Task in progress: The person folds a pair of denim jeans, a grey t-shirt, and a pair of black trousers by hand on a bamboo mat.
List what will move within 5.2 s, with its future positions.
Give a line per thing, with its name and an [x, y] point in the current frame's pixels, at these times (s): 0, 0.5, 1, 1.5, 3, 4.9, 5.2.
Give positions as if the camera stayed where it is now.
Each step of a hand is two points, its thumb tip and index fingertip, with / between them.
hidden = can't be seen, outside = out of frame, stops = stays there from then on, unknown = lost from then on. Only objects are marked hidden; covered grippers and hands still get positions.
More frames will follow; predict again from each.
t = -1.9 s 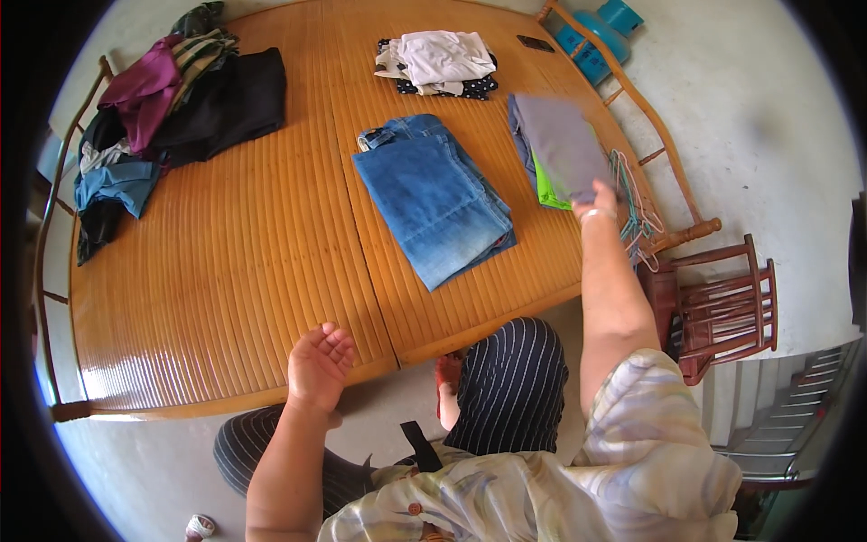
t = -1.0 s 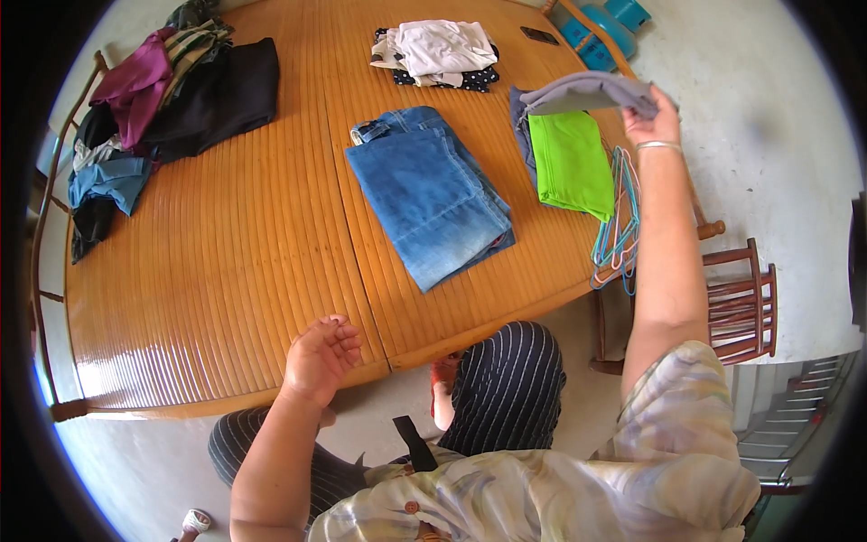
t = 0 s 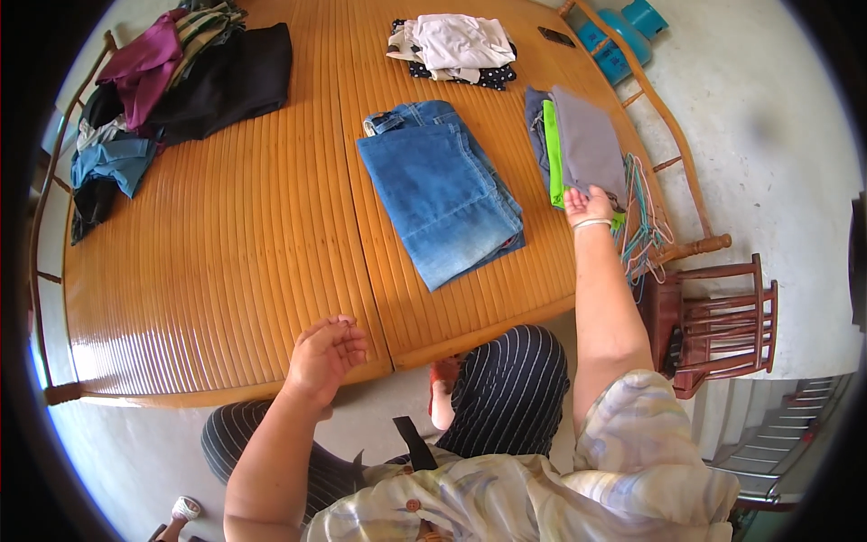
folded blue denim jeans: [440, 191] [426, 193] [533, 121] [600, 134] [589, 145] [578, 157] [578, 157]
black trousers: [230, 84] [230, 84] [230, 84] [230, 84] [230, 84] [355, 200] [347, 220]
left hand: [342, 322]/[350, 321] [343, 322]/[352, 321] [327, 322]/[335, 322] [342, 323]/[348, 321] [362, 325]/[358, 313] [311, 311]/[302, 297] [265, 287]/[251, 272]
right hand: [589, 184]/[582, 185] [470, 198]/[484, 187] [579, 109]/[577, 91] [576, 165]/[611, 139] [560, 205]/[574, 179] [330, 302]/[322, 257] [386, 316]/[370, 283]

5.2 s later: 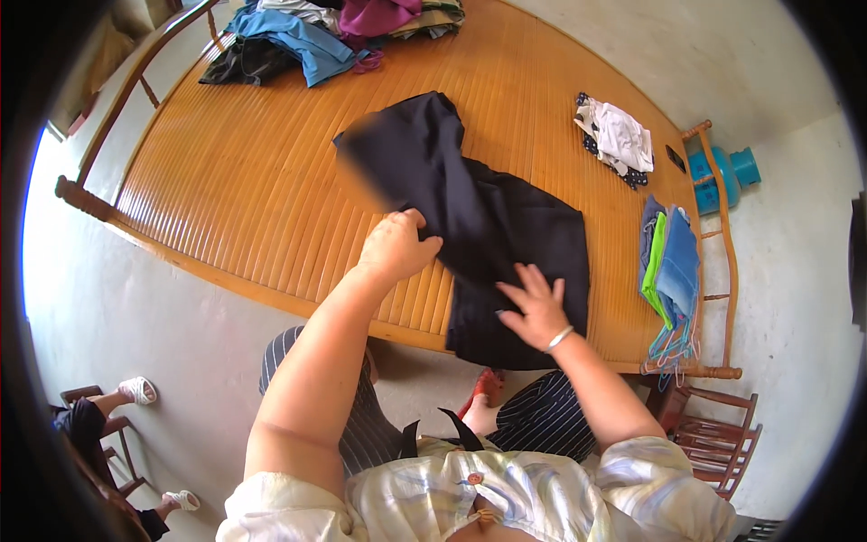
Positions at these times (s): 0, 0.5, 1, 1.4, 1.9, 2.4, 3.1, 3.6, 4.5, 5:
black trousers: [485, 228] [534, 224] [544, 238] [546, 237] [561, 244] [568, 240] [517, 251] [565, 235] [557, 237] [601, 218]
left hand: [436, 243]/[417, 224] [417, 202]/[397, 179] [406, 178]/[389, 184] [456, 229]/[452, 209] [502, 261]/[486, 208] [481, 231]/[495, 222] [465, 212]/[493, 223] [445, 196]/[494, 212] [427, 183]/[496, 203] [500, 284]/[473, 222]
right hand: [502, 316]/[502, 285] [455, 208]/[465, 184] [461, 217]/[457, 197] [480, 257]/[467, 240] [492, 239]/[490, 223] [508, 219]/[499, 215] [501, 229]/[503, 207] [467, 245]/[468, 214] [462, 258]/[471, 219] unknown

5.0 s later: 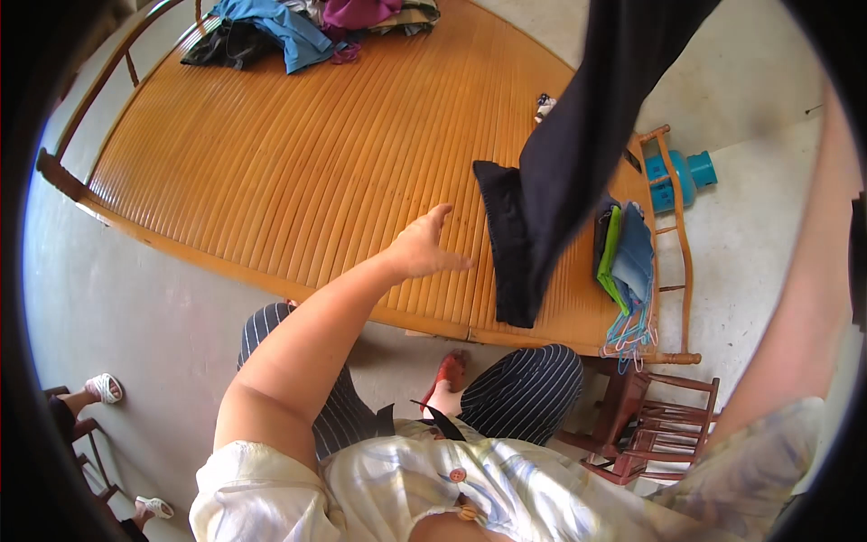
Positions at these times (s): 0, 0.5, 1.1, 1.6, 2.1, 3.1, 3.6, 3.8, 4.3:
black trousers: [561, 202] [604, 191] [537, 115] [416, 172] [410, 219] [403, 245] [411, 256] [390, 263] [400, 262]
left hand: [466, 261]/[439, 205] [461, 292]/[467, 278] [288, 21]/[285, 21] [178, 179]/[178, 164] [219, 202]/[185, 188] [272, 191]/[271, 181] [269, 245]/[273, 232] [250, 291]/[253, 280] [251, 215]/[255, 202]

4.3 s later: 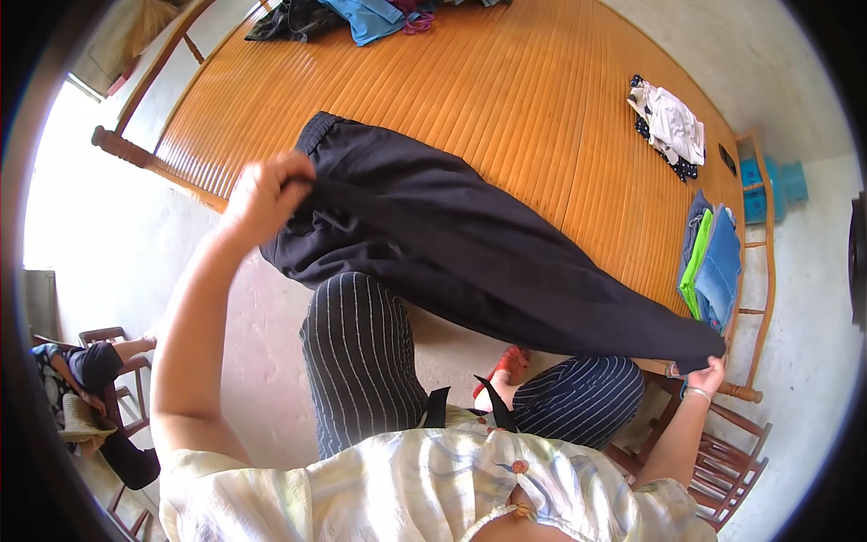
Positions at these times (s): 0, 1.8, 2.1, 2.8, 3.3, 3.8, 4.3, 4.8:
black trousers: [467, 244] [614, 197] [694, 140] [640, 236] [514, 148] [486, 179] [497, 189] [486, 203]
left hand: [305, 187]/[310, 173] [296, 75]/[296, 73] [347, 110]/[351, 119] [320, 95]/[339, 99] [190, 99]/[204, 95] [175, 4]/[189, 6] [297, 125]/[278, 126] [235, 164]/[238, 163]

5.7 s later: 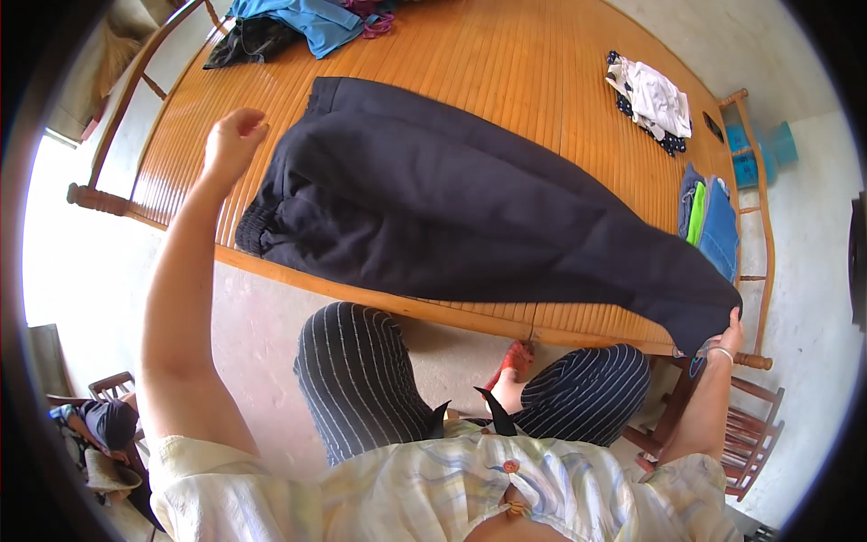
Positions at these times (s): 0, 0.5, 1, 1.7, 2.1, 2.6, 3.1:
black trousers: [467, 210] [480, 221] [487, 224] [481, 246] [478, 246] [481, 249] [474, 243]
left hand: [266, 127]/[262, 118] [377, 176]/[387, 153] [370, 170]/[372, 159] [323, 208]/[314, 207] [350, 175]/[350, 164] [350, 183]/[349, 177] [372, 157]/[370, 152]
right hand: [737, 304]/[730, 306] [731, 309]/[725, 310] [723, 313]/[720, 315] [724, 320]/[718, 320] [723, 322]/[719, 325] [720, 330]/[715, 331] [715, 327]/[711, 328]

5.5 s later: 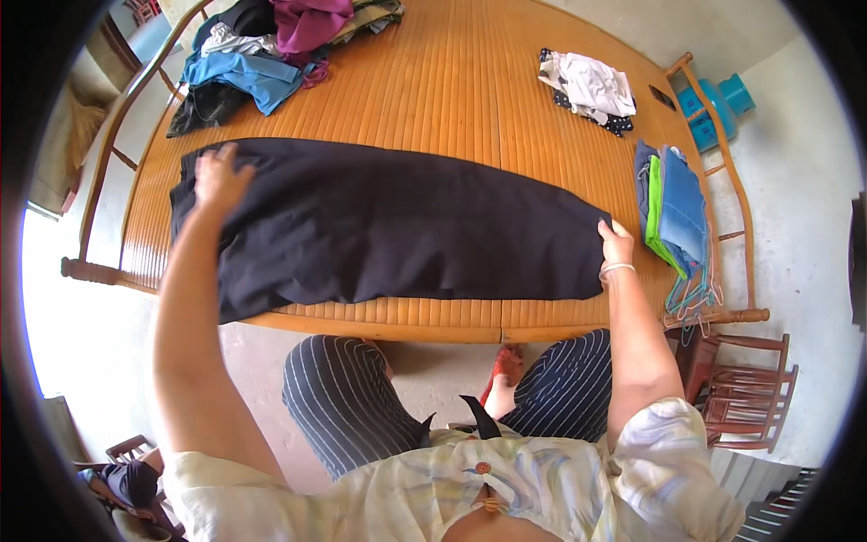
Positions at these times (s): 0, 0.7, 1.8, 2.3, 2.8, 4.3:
black trousers: [393, 224] [395, 232] [384, 232] [390, 230] [417, 246] [431, 225]
left hand: [253, 165]/[238, 141] [252, 182]/[249, 165] [264, 171]/[253, 151] [268, 127]/[266, 124] [356, 164]/[355, 141] [481, 340]/[479, 305]
right hand: [609, 219]/[609, 217] [627, 245]/[627, 237] [635, 248]/[634, 241] [628, 253]/[626, 247] [629, 249]/[631, 244] [624, 257]/[629, 250]

